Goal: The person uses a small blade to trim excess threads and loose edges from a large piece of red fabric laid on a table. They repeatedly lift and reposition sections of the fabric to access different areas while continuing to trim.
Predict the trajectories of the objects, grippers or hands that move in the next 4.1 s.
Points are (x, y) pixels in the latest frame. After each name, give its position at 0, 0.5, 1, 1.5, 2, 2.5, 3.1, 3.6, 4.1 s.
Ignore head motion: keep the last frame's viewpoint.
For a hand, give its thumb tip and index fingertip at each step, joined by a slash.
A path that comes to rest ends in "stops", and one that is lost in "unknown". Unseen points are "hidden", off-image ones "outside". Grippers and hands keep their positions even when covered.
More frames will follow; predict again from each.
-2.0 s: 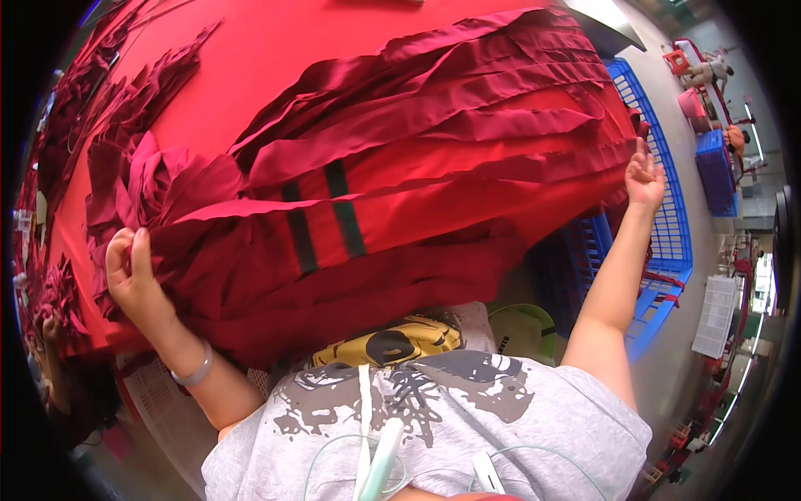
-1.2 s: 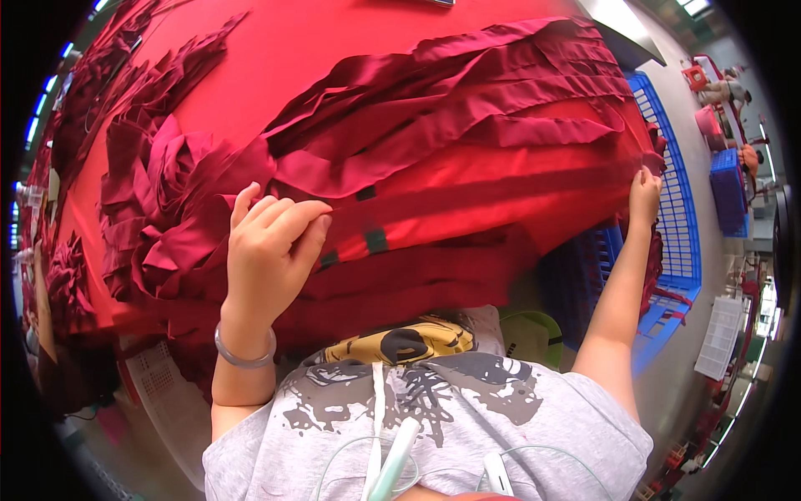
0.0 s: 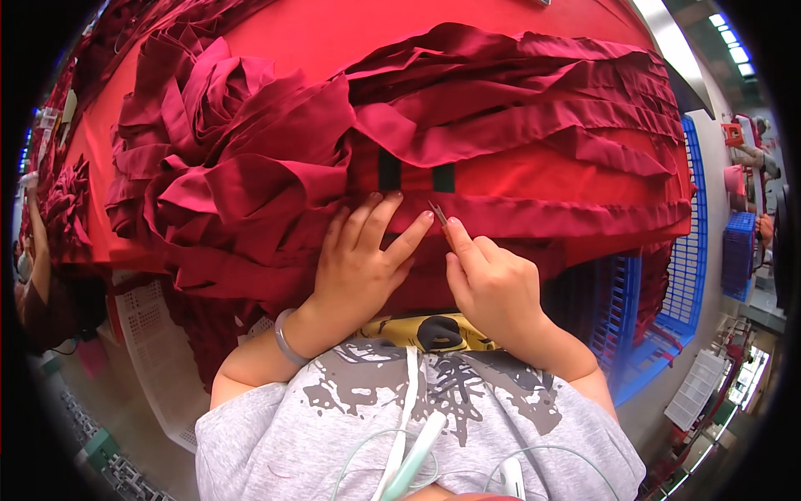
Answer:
small orange-handled blade: (441, 217) (442, 216) (429, 220) (427, 214) (426, 206) (434, 214) (459, 202) (449, 182) (556, 170)
dark red satin strip: (501, 217) (497, 215) (493, 215) (488, 213) (489, 213) (490, 212) (501, 212) (462, 210) (462, 252)
left hand: (404, 258)/(431, 216) (407, 258)/(435, 216) (408, 261)/(414, 208) (406, 257)/(412, 213) (403, 253)/(415, 210) (404, 255)/(425, 217) (405, 256)/(428, 220) (403, 258)/(426, 222) (345, 279)/(359, 265)
right hand: (453, 258)/(453, 220) (452, 261)/(452, 225) (441, 261)/(437, 228) (437, 257)/(435, 224) (433, 241)/(433, 209) (446, 253)/(441, 219) (458, 236)/(459, 201) (456, 208)/(455, 169) (533, 161)/(544, 187)

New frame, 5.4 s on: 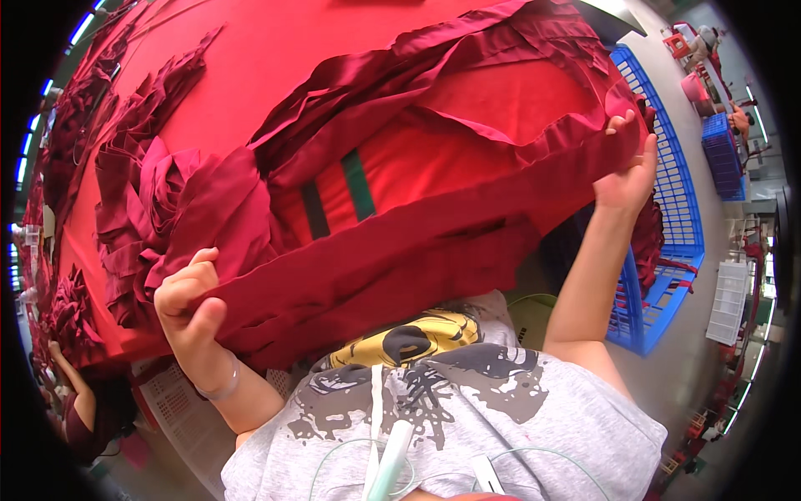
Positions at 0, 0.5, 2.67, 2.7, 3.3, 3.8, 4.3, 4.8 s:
small orange-handled blade: hidden hidden (402, 188) (395, 195) (373, 220) (375, 233) (371, 231) (374, 200)
dark red satin strip: (438, 219) (451, 207) (408, 216) (399, 219) (435, 206) (437, 207) (438, 206) (454, 202)
left hand: (219, 301)/(205, 308) (176, 292)/(169, 293) (359, 275)/(362, 235) (359, 275)/(361, 235) (354, 275)/(357, 232) (350, 276)/(361, 235) stops
right hand: (653, 135)/(634, 112) (653, 128)/(653, 132) (397, 235)/(391, 203) (400, 233)/(395, 200) (390, 255)/(378, 224) (395, 269)/(383, 242) (391, 265)/(379, 239) (394, 239)/(379, 203)

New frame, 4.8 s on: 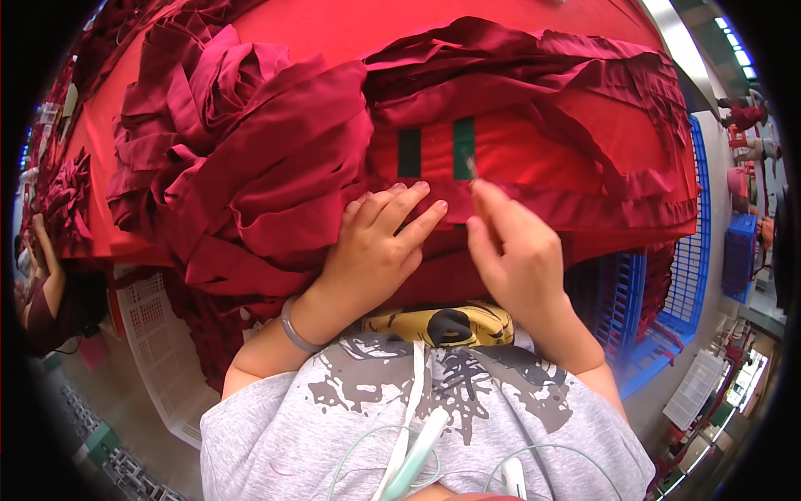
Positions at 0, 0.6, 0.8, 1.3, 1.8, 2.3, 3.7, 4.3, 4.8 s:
small orange-handled blade: (473, 175) (625, 183) (622, 193) (591, 180) (541, 163) (567, 161) hidden hidden (565, 163)
dark red satin strip: (526, 203) (431, 262) hidden hidden hidden hidden hidden hidden hidden
dark red satin strip: (511, 95) (511, 95) (511, 95) (500, 124) (457, 161) (452, 126) (505, 180) (521, 209) (489, 204)
left hand: (410, 239)/(440, 207) (108, 217)/(101, 212) (450, 139)/(456, 124) (440, 124)/(442, 113) (446, 208)/(446, 187) (403, 66)/(395, 65) (381, 201)/(366, 200) (393, 206)/(388, 188) (399, 229)/(406, 210)
right hand: (478, 222)/(479, 181) (617, 182)/(631, 169) (613, 190)/(611, 186) (589, 220)/(596, 254) (522, 145)/(493, 169) (531, 153)/(534, 177) (702, 175)/(702, 183) (692, 223)/(699, 216) (548, 203)/(575, 154)

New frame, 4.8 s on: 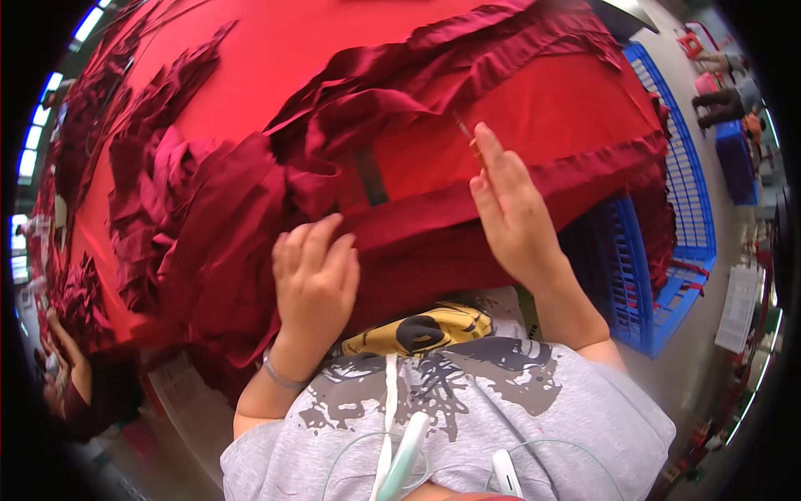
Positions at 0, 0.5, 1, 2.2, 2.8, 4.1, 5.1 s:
small orange-handled blade: (473, 142) (387, 223) (402, 243) (375, 225) (393, 208) (387, 224) (471, 149)
dark red satin strip: (444, 205) (444, 209) (445, 205) (439, 207) (443, 206) (441, 206) (423, 283)
left hand: (348, 255)/(348, 237) (388, 273)/(378, 230) (388, 274)/(367, 227) (371, 266)/(367, 232) (373, 266)/(374, 231) (373, 267)/(382, 234) (358, 315)/(338, 314)
right hand: (471, 185)/(480, 129) (408, 257)/(396, 225) (414, 267)/(406, 231) (396, 262)/(382, 230) (409, 245)/(398, 216) (413, 250)/(398, 222) (447, 143)/(458, 154)

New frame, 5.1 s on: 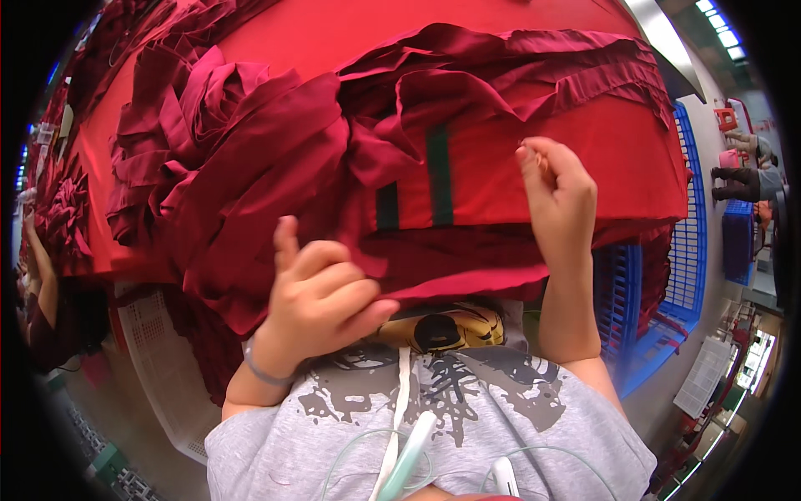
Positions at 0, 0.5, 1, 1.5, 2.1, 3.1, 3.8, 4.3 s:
small orange-handled blade: (542, 163) (613, 127) hidden hidden (521, 172) (422, 192) (435, 197) (431, 187)
dark red satin strip: (494, 98) (506, 98) (528, 201) (525, 193) (481, 194) stops
left hand: (387, 299)/(364, 292) (383, 199)/(365, 133) (388, 210)/(382, 198) (360, 201)/(355, 189) (387, 244)/(400, 206) (410, 242)/(410, 194) (411, 244)/(417, 200) (411, 243)/(418, 201)
right hand: (523, 150)/(527, 163) (584, 109)/(577, 129) (707, 193)/(706, 185) (683, 192)/(684, 197) (528, 207)/(531, 167) (435, 232)/(432, 200) (448, 235)/(445, 206) (448, 224)/(443, 193)

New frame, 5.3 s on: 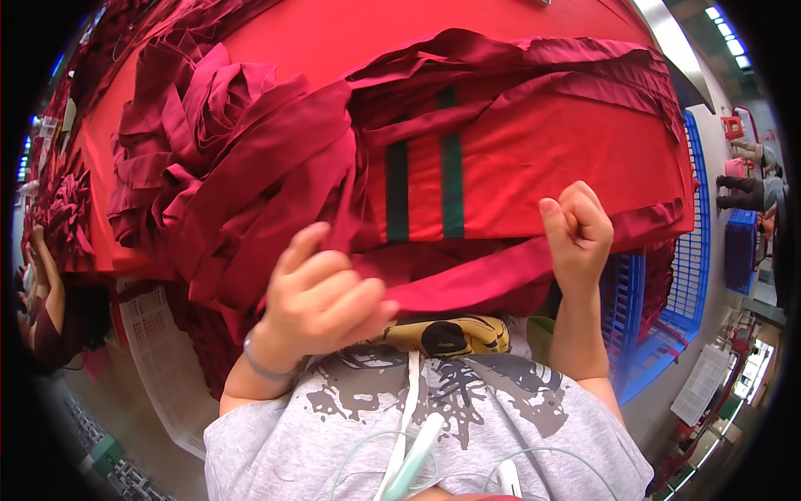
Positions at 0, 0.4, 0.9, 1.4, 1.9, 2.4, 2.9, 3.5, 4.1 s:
small orange-handled blade: (550, 229) (586, 241) (556, 216) (666, 192) (705, 197) hidden hidden hidden (478, 206)
dark red satin strip: (482, 109) (482, 109) (507, 184) (516, 182) (519, 206) (518, 208) (526, 204) (524, 206) (538, 211)
left hand: (382, 296)/(368, 292) (428, 169)/(446, 120) (424, 239)/(417, 225) (395, 199)/(379, 207) (371, 208)/(366, 210) (368, 213)/(362, 207) (359, 221)/(370, 222) (362, 224)/(376, 217) (402, 258)/(406, 219)
right hand: (539, 200)/(567, 228) (558, 212)/(555, 248) (525, 215)/(496, 200) (680, 173)/(679, 164) (709, 179)/(706, 173) (669, 186)/(676, 206) (700, 194)/(696, 196) (691, 201)/(699, 206) (484, 234)/(496, 181)

